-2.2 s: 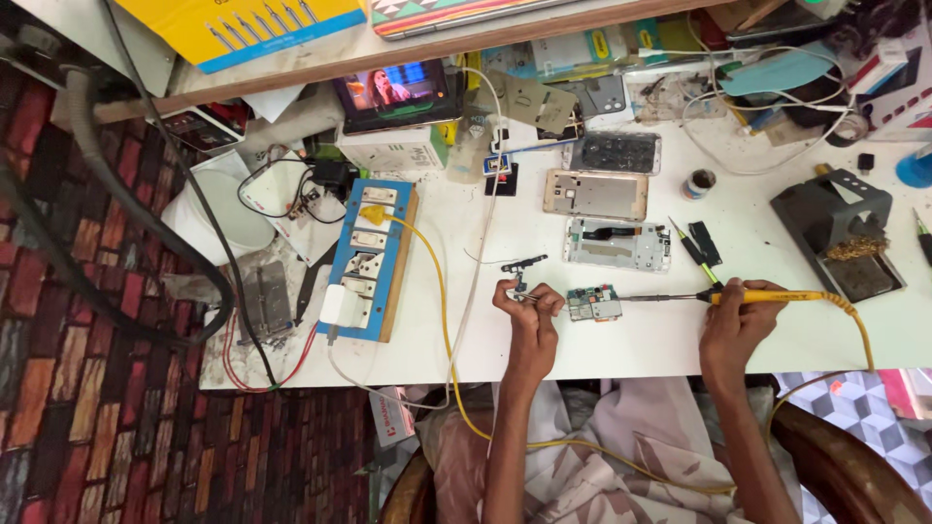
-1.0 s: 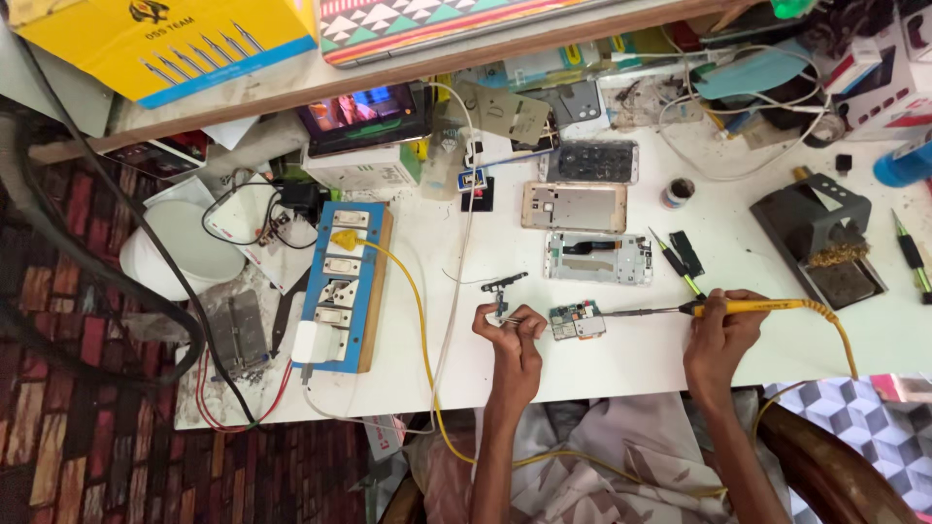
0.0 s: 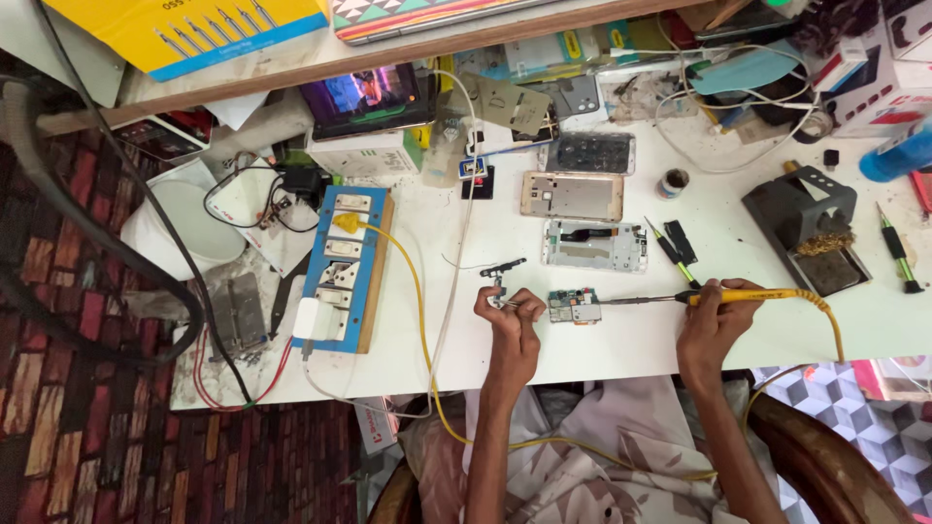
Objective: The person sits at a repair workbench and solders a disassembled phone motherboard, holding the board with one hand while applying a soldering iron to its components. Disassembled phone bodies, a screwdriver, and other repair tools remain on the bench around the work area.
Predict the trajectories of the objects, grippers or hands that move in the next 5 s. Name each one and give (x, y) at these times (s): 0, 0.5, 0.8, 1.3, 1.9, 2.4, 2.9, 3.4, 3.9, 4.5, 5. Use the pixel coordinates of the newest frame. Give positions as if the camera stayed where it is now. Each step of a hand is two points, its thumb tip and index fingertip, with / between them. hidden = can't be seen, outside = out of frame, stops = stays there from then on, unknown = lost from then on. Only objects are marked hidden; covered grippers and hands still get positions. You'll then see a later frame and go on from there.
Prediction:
left hand: (526, 303)/(510, 292) (525, 304)/(510, 291) (527, 302)/(512, 291) (524, 294)/(507, 282) (527, 296)/(509, 285) (530, 299)/(513, 287) (530, 300)/(515, 288) (529, 302)/(515, 288) (529, 301)/(513, 279) (527, 298)/(495, 270) (532, 294)/(514, 277)

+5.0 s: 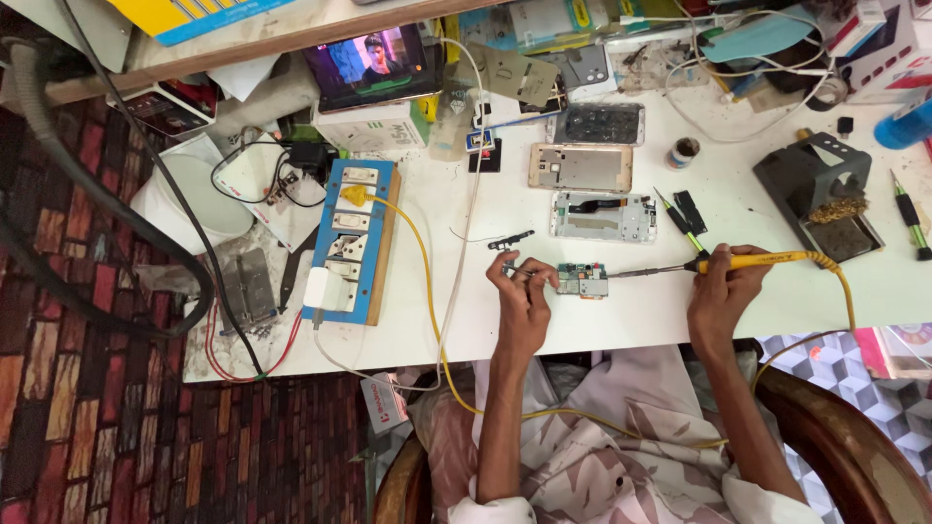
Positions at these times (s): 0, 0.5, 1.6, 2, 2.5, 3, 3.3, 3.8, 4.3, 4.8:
yellow soldering iron: (715, 263) (716, 263) (716, 263) (716, 264) (713, 263) (715, 264) (715, 264) (709, 265) (706, 269) (699, 274)
left hand: (539, 269)/(521, 252) (543, 272)/(511, 243) (537, 274)/(517, 254) (534, 277)/(516, 256) (534, 276)/(516, 258) (537, 275)/(516, 260) (535, 277)/(517, 263) (532, 274)/(512, 262) (528, 281)/(512, 271) (518, 293)/(497, 269)
right hand: (723, 245)/(732, 249) (726, 245)/(735, 250) (723, 245)/(732, 251) (722, 245)/(730, 251) (723, 245)/(732, 249) (723, 243)/(729, 249) (722, 244)/(727, 251) (718, 243)/(724, 250) (716, 250)/(718, 260) (707, 254)/(710, 263)

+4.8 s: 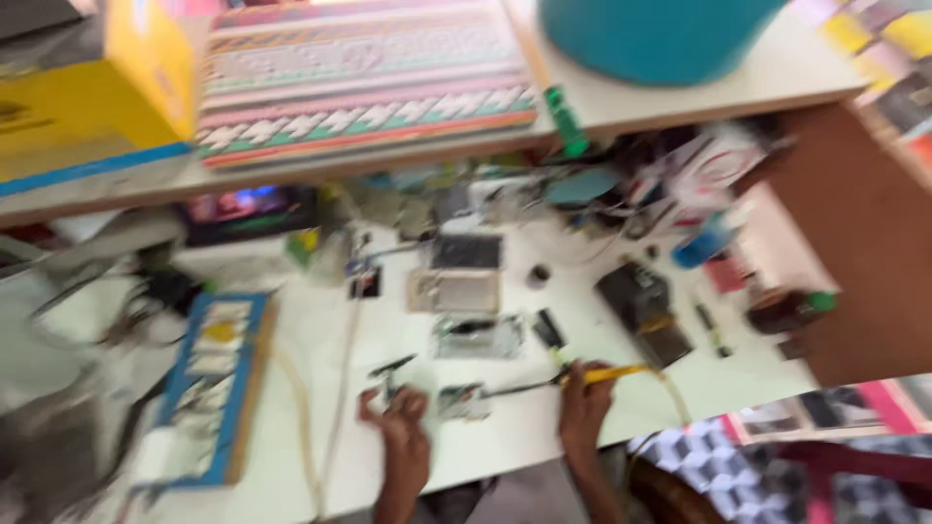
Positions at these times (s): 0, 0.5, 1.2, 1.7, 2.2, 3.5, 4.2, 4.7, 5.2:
yellow soldering iron: (574, 378) (582, 374) (586, 372) (585, 372) (585, 371) stops
left hand: (409, 415)/(385, 392) (421, 395)/(403, 381) (427, 396)/(408, 384) (426, 393)/(404, 381) (426, 400)/(406, 385) (425, 399)/(403, 385) (423, 401)/(404, 386) (422, 394)/(402, 382) (422, 391)/(402, 381)
right hand: (577, 359)/(581, 367) (588, 359)/(591, 364) (590, 355)/(597, 362) (590, 356)/(597, 363) (589, 353)/(595, 361) (591, 350)/(597, 357) stops

